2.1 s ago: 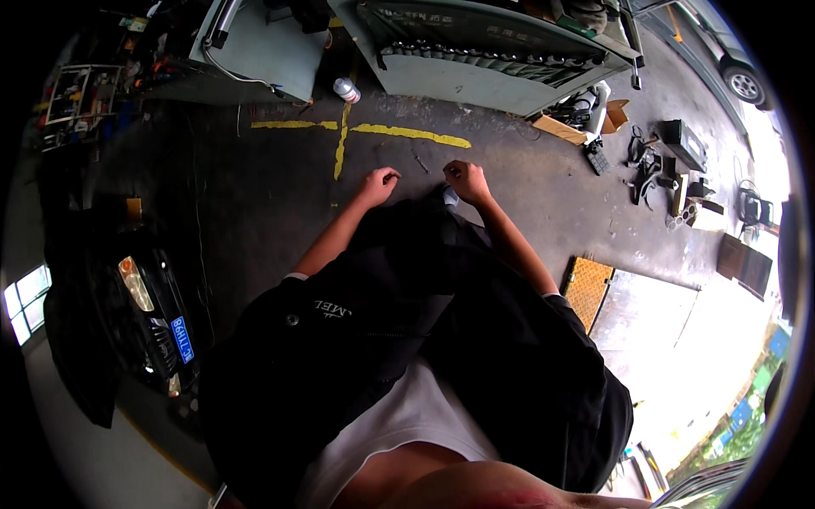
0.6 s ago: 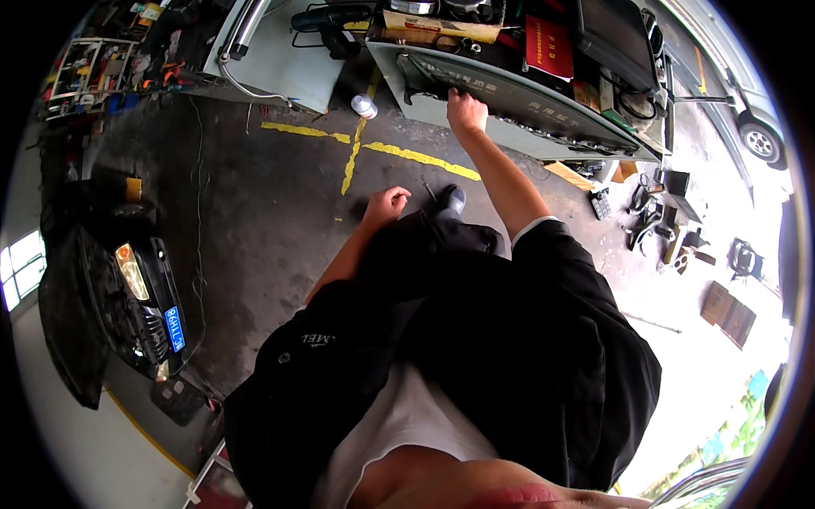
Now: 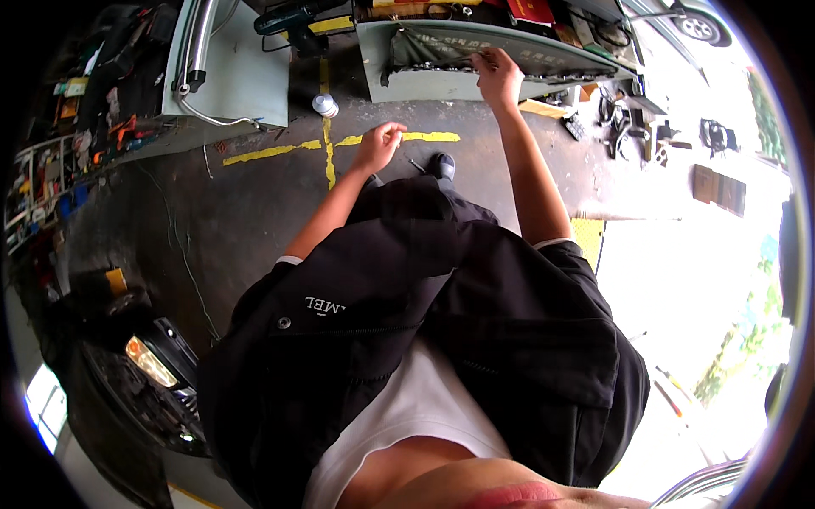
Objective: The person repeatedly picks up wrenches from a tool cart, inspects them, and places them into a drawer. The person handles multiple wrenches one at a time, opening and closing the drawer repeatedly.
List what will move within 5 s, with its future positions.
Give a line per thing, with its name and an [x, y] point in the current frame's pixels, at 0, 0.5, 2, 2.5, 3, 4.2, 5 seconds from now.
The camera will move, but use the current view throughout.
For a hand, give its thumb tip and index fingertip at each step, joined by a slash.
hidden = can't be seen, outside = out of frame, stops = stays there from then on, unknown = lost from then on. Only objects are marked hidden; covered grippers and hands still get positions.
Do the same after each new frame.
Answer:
large dark combination wrench: [456, 61] [454, 96] [494, 115] [491, 106] [488, 93] [483, 91] [493, 110]
shiny silver wrench: hidden hidden [437, 85] [434, 59] [418, 62] [420, 61] [432, 66]
left hand: [398, 135]/[402, 131] [413, 98]/[418, 96] [437, 77]/[434, 78] [429, 48]/[427, 47] [406, 52]/[402, 51] [407, 53]/[402, 51] [432, 60]/[428, 57]
right hand: [472, 56]/[478, 54] [491, 92]/[487, 95] [521, 112]/[517, 116] [517, 101]/[512, 106] [517, 90]/[513, 95] [520, 89]/[514, 92] [521, 97]/[514, 100]

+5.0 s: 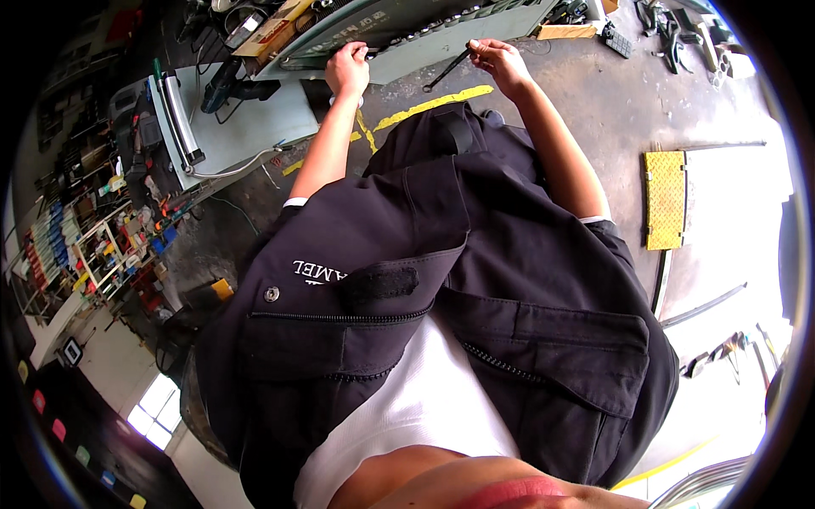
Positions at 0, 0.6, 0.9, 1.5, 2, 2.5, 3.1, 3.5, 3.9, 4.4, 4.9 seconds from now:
large dark combination wrench: [448, 69] [442, 53] [412, 43] [385, 56] hidden hidden hidden hidden hidden hidden hidden
left hand: [365, 48]/[363, 46] [390, 59]/[387, 53] [399, 76]/[396, 64] [405, 80]/[397, 63] [410, 88]/[398, 70] [376, 151]/[377, 145] [376, 163]/[378, 157] [392, 160]/[396, 156] [412, 170]/[416, 165] [434, 165]/[435, 162] [439, 139]/[438, 135]
right hand: [472, 41]/[470, 47] [446, 33]/[452, 29] [408, 28]/[410, 21] [383, 44]/[387, 40] [396, 53]/[395, 51] [394, 38]/[403, 40] [412, 70]/[409, 58] [455, 154]/[456, 150] [464, 179]/[464, 176] [465, 174]/[468, 172] [462, 151]/[465, 148]

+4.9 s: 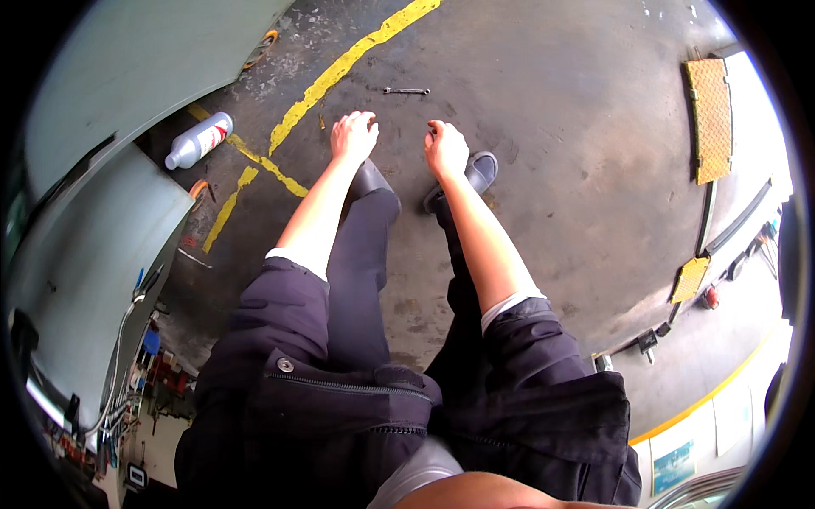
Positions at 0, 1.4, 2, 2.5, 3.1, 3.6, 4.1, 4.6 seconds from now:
small slim combination wrench: [406, 90] [410, 105] [436, 221] outside outside outside hidden hidden
left hand: [376, 126]/[372, 118] [390, 109]/[387, 106] [392, 229]/[394, 212] outside unknown
right hand: [429, 134]/[432, 125] [432, 106]/[433, 102] [476, 239]/[476, 224] outside unknown

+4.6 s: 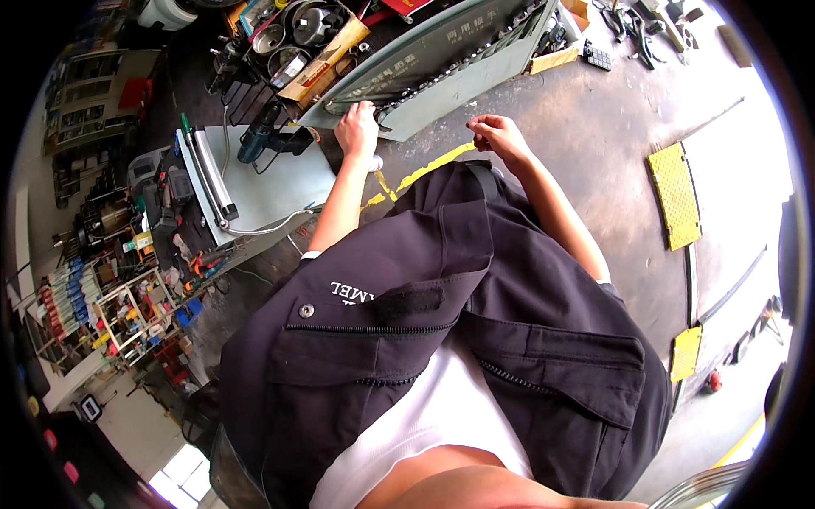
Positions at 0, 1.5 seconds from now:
left hand: [370, 108]/[370, 107] [380, 183]/[372, 174]
right hand: [471, 125]/[468, 129] [416, 127]/[400, 123]

